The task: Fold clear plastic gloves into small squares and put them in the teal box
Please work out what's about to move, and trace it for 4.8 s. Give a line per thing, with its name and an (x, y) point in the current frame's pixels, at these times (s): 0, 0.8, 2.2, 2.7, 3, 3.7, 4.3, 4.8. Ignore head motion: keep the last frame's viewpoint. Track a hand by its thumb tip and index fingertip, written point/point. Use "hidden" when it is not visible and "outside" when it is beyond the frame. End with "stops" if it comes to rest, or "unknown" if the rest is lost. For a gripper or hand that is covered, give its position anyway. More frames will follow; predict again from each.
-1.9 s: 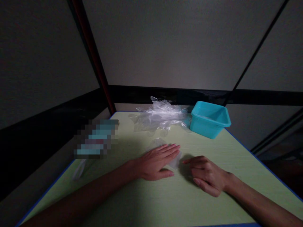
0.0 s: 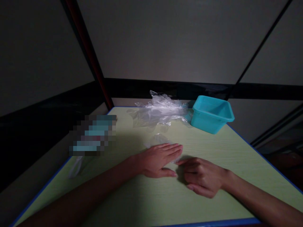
folded clear plastic glove: (163, 149) (163, 149) (166, 150) (165, 149) (166, 149) (166, 148) (166, 149) (165, 158)
left hand: (176, 179)/(184, 153) (177, 179)/(184, 153) (173, 166)/(176, 143) (172, 166)/(174, 145) (170, 163)/(173, 144) (157, 148)/(161, 134) (154, 138)/(157, 127) (154, 138)/(156, 129)
right hand: (187, 190)/(192, 191) (187, 188)/(191, 188) (179, 169)/(174, 146) (177, 175)/(173, 148) (178, 175)/(173, 148) (178, 174)/(173, 147) (192, 150)/(184, 149) (183, 170)/(181, 173)

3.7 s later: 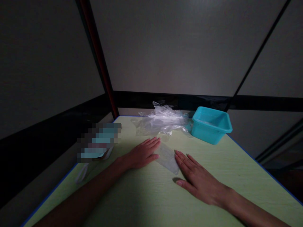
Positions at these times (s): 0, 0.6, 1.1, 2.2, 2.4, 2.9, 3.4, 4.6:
folded clear plastic glove: (167, 158) (166, 159) (165, 167) (164, 167) (164, 167) (164, 167) (164, 162) (164, 158)
left hand: (158, 157)/(162, 143) (155, 147)/(159, 136) (156, 147)/(158, 138) (158, 187)/(161, 171) (158, 188)/(160, 172) (159, 190)/(162, 172) (159, 193)/(165, 170) (156, 156)/(156, 162)
right hand: (178, 184)/(173, 157) (192, 160)/(184, 159) (183, 180)/(180, 183) (181, 186)/(183, 189) (181, 187)/(185, 191) (180, 185)/(174, 182) (180, 174)/(178, 176) (166, 155)/(169, 150)

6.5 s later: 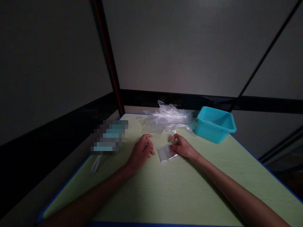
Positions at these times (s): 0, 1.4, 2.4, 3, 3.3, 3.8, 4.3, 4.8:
left hand: (153, 143)/(153, 138) (162, 175)/(169, 155) (156, 167)/(158, 162) (157, 168)/(160, 161) (158, 173)/(161, 164) (158, 167)/(158, 168) (159, 170)/(165, 164) (157, 174)/(163, 166)
right hand: (171, 147)/(172, 142) (174, 150)/(168, 142) (167, 170)/(161, 152) (167, 170)/(161, 152) unknown

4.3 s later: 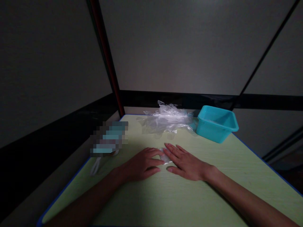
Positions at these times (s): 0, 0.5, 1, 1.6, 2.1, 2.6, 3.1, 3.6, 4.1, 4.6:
left hand: (160, 171)/(166, 165) (159, 176)/(164, 167) (157, 171)/(160, 168) (164, 180)/(171, 156) (162, 182)/(171, 160) (159, 183)/(167, 161) (167, 181)/(173, 158) (165, 181)/(173, 160) (158, 178)/(166, 160) (162, 174)/(169, 155)
right hand: (169, 172)/(163, 151) (173, 174)/(165, 151) (178, 173)/(170, 145) (168, 175)/(165, 148) unknown

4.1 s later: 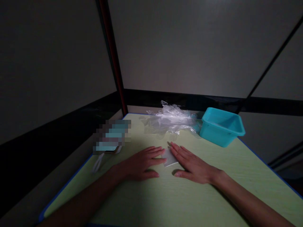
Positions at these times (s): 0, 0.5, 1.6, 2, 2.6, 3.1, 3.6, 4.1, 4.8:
left hand: (159, 179)/(167, 161) (163, 176)/(170, 156) (164, 169)/(171, 158) (165, 153)/(160, 163) (164, 147)/(161, 157) (163, 149)/(162, 139) (166, 155)/(167, 149) (165, 156)/(166, 145) (165, 157)/(164, 142)
right hand: (176, 177)/(170, 148) (181, 160)/(179, 161) (180, 156)/(180, 159) (179, 150)/(180, 151) (171, 157)/(170, 153) (173, 155)/(172, 148) (173, 155)/(172, 148) (173, 156)/(171, 148) (172, 156)/(170, 143)

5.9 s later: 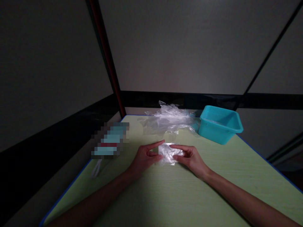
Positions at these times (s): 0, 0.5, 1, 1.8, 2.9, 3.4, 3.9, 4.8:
folded clear plastic glove: (170, 154) (171, 154) (170, 153) (170, 153) (193, 127) (226, 113) (235, 112) (213, 127)
teal plastic box: (220, 125) (220, 125) (220, 125) (220, 125) (220, 125) (220, 125) (216, 123) (213, 141)
left hand: (164, 157)/(163, 142) (165, 158)/(164, 145) (164, 157)/(163, 142) (163, 157)/(162, 141) (180, 142)/(178, 130) (205, 124)/(204, 124) (200, 117)/(201, 118) (189, 130)/(186, 127)
right hand: (172, 158)/(168, 147) (172, 158)/(169, 141) (173, 157)/(169, 147) (172, 157)/(168, 143) (198, 127)/(195, 120) (234, 112)/(230, 107) (242, 112)/(239, 107) (220, 124)/(216, 122)

